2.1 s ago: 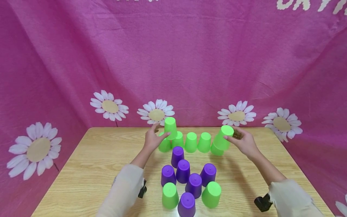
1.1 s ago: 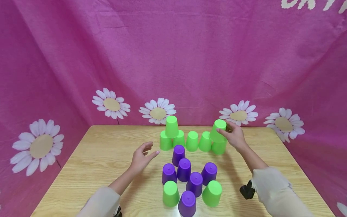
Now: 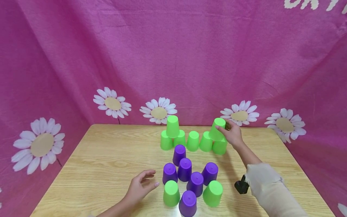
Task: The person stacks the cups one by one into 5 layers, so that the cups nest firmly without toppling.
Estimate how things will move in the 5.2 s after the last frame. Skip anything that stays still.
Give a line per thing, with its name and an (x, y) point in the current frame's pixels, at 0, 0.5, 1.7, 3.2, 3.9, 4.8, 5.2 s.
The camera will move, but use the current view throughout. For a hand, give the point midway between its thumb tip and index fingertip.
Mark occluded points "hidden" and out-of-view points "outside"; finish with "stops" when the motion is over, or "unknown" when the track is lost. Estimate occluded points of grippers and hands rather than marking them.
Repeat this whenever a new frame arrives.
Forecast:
green plastic cup: (171, 193) (171, 193) (172, 193) (172, 191) (172, 186) (172, 174) (171, 166)
green plastic cup: (213, 193) (213, 193) (213, 193) (213, 194) (213, 193) (220, 184) (221, 178)
left hand: (160, 174) (165, 181) (175, 186) (174, 183) (174, 179) (173, 166) (172, 159)
right hand: (219, 122) (221, 122) (232, 145) (220, 182) (215, 185) (222, 176) (224, 169)

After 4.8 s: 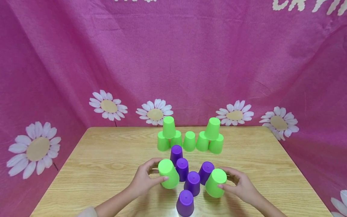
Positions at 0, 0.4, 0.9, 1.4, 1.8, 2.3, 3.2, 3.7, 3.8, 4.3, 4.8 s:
green plastic cup: (169, 174) (168, 166) (167, 159) (170, 154) (173, 150) (177, 144) (183, 134) (184, 130) (185, 130) (185, 128) (184, 127)
green plastic cup: (216, 183) (217, 176) (215, 165) (211, 159) (207, 152) (203, 147) (200, 136) (198, 133) (198, 132) (197, 129) (197, 128)
left hand: (169, 166) (168, 159) (167, 152) (171, 148) (174, 142) (178, 137) (185, 128) (186, 125) (186, 126) (186, 123) (184, 122)
right hand: (218, 174) (219, 167) (218, 157) (214, 151) (210, 145) (206, 140) (203, 129) (201, 125) (201, 125) (199, 122) (200, 121)

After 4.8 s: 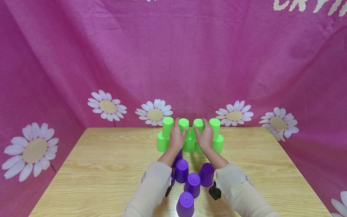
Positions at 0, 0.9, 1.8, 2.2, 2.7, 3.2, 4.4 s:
left hand: (184, 122) (186, 122) (186, 118) (182, 123) (175, 131) (172, 145) (172, 165)
right hand: (200, 122) (200, 122) (201, 122) (204, 125) (205, 136) (209, 146) (207, 163)

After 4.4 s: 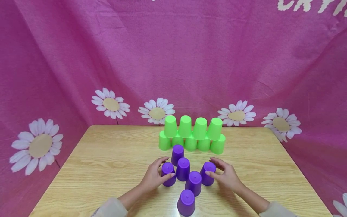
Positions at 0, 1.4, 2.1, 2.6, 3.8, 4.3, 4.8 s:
purple plastic cup: (169, 174) (167, 173) (166, 167) (165, 162) (168, 147) (174, 140) (174, 131)
purple plastic cup: (208, 173) (209, 172) (210, 169) (212, 166) (209, 150) (206, 141) (202, 130)
left hand: (174, 163) (172, 167) (171, 161) (170, 156) (172, 142) (176, 136) (177, 127)
right hand: (209, 162) (210, 166) (211, 162) (214, 160) (211, 145) (208, 136) (205, 126)

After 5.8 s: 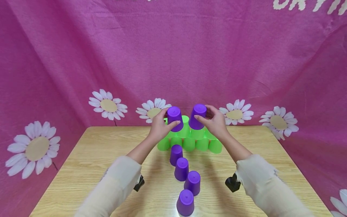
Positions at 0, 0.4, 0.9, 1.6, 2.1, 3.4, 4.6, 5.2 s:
purple plastic cup: (175, 119) (175, 116) (177, 113) stops
left hand: (178, 114) (177, 111) (179, 109) (179, 107) (179, 106) (172, 106) (160, 124) (161, 132)
right hand: (200, 112) (200, 108) (200, 105) (198, 106) (197, 105) (207, 112) (207, 139) (207, 153)

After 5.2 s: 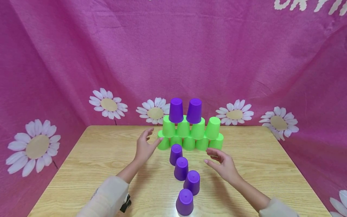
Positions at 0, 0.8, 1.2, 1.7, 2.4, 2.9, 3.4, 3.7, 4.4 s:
purple plastic cup: (181, 169) (181, 169) (181, 169) (181, 169) (181, 169) (178, 169) (169, 166) (165, 162) (160, 153)
purple plastic cup: (192, 182) (192, 182) (192, 182) (192, 182) (195, 179) (199, 171) (204, 161) (206, 156) (211, 142)
left hand: (161, 132) (174, 149) (178, 157) (182, 161) (185, 162) (181, 162) (173, 158) (169, 154) (163, 147)
right hand: (207, 153) (198, 169) (196, 172) (194, 176) (197, 172) (202, 164) (207, 155) (209, 150) (215, 137)

